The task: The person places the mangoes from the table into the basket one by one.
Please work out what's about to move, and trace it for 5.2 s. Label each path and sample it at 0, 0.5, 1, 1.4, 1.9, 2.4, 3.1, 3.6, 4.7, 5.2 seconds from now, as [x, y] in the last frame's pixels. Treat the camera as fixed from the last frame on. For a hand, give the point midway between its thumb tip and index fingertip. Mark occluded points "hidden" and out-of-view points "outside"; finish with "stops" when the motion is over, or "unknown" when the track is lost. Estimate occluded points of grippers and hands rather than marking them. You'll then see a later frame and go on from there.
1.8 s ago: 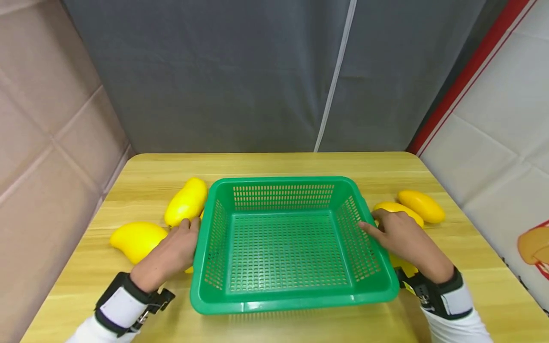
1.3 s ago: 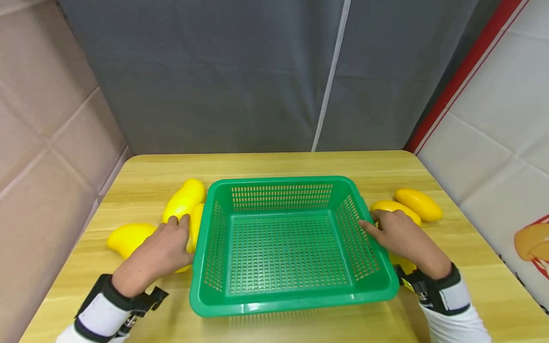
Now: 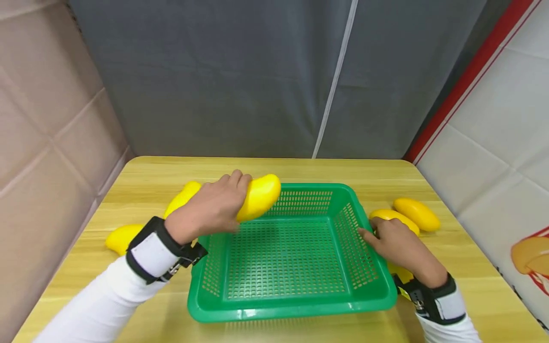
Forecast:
yellow mango: [245, 201] [261, 221] [258, 224] stops
yellow mango: [184, 201] [184, 201] [184, 201] [184, 201] [184, 201] [184, 201] [184, 201] [187, 209] [193, 209] [188, 211]
left hand: [242, 204] [261, 221] [261, 221] [260, 219] [258, 220] [251, 198] [190, 187] [188, 207] [192, 204] [186, 211]

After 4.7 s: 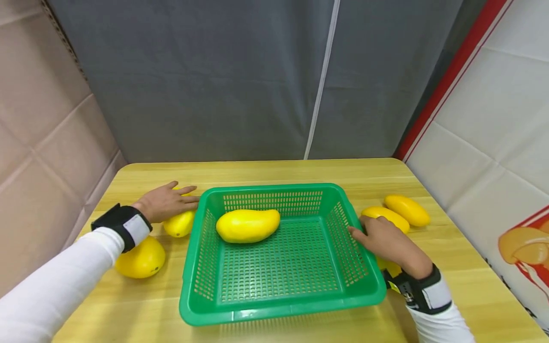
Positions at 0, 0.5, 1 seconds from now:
yellow mango: [179, 214] [174, 216] [167, 185]
left hand: [183, 209] [177, 215] [176, 188]

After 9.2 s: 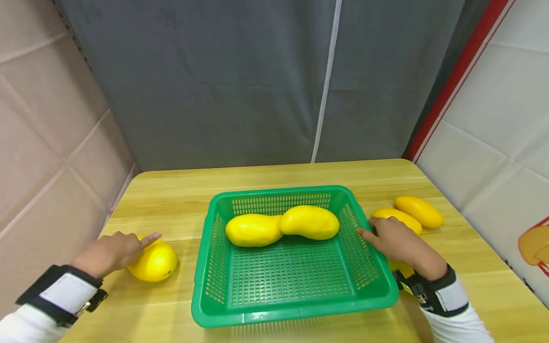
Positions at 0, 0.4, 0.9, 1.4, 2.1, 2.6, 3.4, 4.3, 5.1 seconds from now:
yellow mango: [149, 259] [152, 257] [162, 260] [166, 263] [178, 213] [234, 217] [260, 251] [257, 261] [257, 262]
left hand: [142, 246] [151, 250] [165, 256] [165, 266] [177, 216] [233, 223] [263, 255] [260, 268] [257, 268]

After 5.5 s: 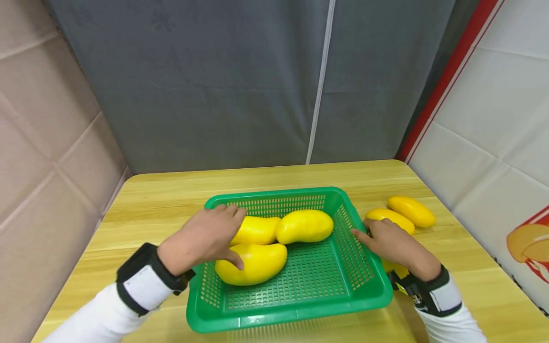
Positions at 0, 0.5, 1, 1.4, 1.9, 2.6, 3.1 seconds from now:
left hand: [240, 247] [202, 235] stops
right hand: [359, 236] [359, 236] [361, 235] [353, 224] [304, 241] [304, 234] [305, 232]

